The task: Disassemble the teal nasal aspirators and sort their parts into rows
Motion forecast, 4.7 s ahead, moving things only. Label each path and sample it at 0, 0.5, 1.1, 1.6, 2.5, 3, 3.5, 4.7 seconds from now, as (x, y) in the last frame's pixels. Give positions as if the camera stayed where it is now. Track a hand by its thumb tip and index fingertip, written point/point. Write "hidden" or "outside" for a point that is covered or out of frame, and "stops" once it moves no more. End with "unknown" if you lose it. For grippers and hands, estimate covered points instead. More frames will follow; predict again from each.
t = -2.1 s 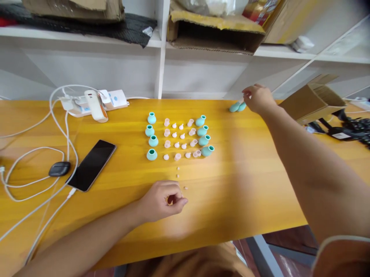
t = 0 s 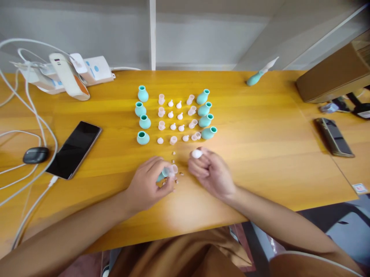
teal aspirator bulb: (161, 176) (165, 169) (156, 174) (167, 171) (160, 163) (161, 200) (161, 182) (205, 85)
clear aspirator tube: (171, 170) (174, 168) (163, 171) (175, 169) (168, 158) (215, 153) (189, 89) (193, 95)
white aspirator nozzle: (197, 154) (198, 147) (182, 175) (181, 135) (179, 94) stops
left hand: (172, 173)/(172, 175) (171, 171)/(172, 169) (177, 176)/(173, 175) (169, 172)/(171, 174) (164, 169)/(160, 154) (169, 206)/(174, 189) (165, 189)/(168, 171) (170, 191)/(163, 169)
right hand: (201, 148)/(211, 166) (204, 140)/(212, 157) (186, 167)/(195, 180) (204, 117)/(217, 135) (170, 86)/(185, 107) (198, 127)/(208, 151) (185, 85)/(196, 89) (201, 79)/(228, 99)

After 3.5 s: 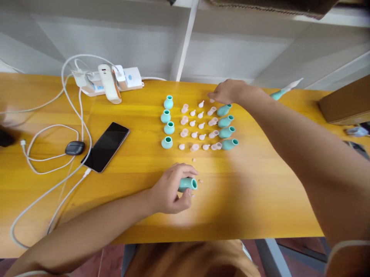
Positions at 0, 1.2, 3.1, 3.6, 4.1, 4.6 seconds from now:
teal aspirator bulb: (187, 184) (243, 101) (227, 98) stops
clear aspirator tube: (212, 99) (215, 106) stops
teal aspirator bulb: (277, 95) hidden (270, 124) (186, 186) (186, 186) (177, 179)
clear aspirator tube: (288, 88) hidden (309, 121) (198, 184) (195, 184) (188, 176)
white aspirator nozzle: (295, 83) hidden (335, 117) (257, 154) (217, 172) (206, 179)
left hand: (190, 192)/(196, 175) (194, 194)/(194, 172) (194, 192)/(197, 174) (207, 193)/(204, 181) (198, 183)/(202, 181) (205, 185)/(201, 178)
right hand: (209, 96)/(218, 100) (240, 95)/(262, 115) (313, 121)/(306, 151) (207, 181)/(209, 193) (220, 162)/(225, 181) (210, 171)/(215, 189)

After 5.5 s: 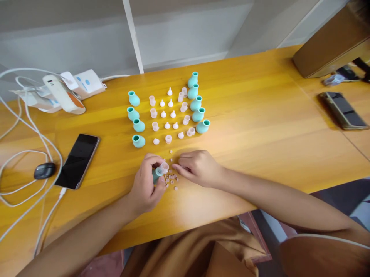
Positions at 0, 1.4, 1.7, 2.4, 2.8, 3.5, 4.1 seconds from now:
teal aspirator bulb: (157, 174) (155, 169) (162, 187) (165, 183) (162, 181) (159, 120) hidden
clear aspirator tube: (164, 167) (165, 162) (158, 133) (147, 90) (145, 92) stops
left hand: (162, 176)/(165, 164) (163, 171)/(161, 158) (172, 189)/(168, 184) (172, 189)/(168, 183) (169, 186)/(164, 178) (169, 190)/(161, 168) (171, 189)/(177, 189)
right hand: (173, 165)/(184, 172) (158, 111)/(180, 128) (158, 181)/(180, 188) (142, 92)/(152, 91) (143, 77)/(159, 84) (152, 116)/(179, 125) unknown

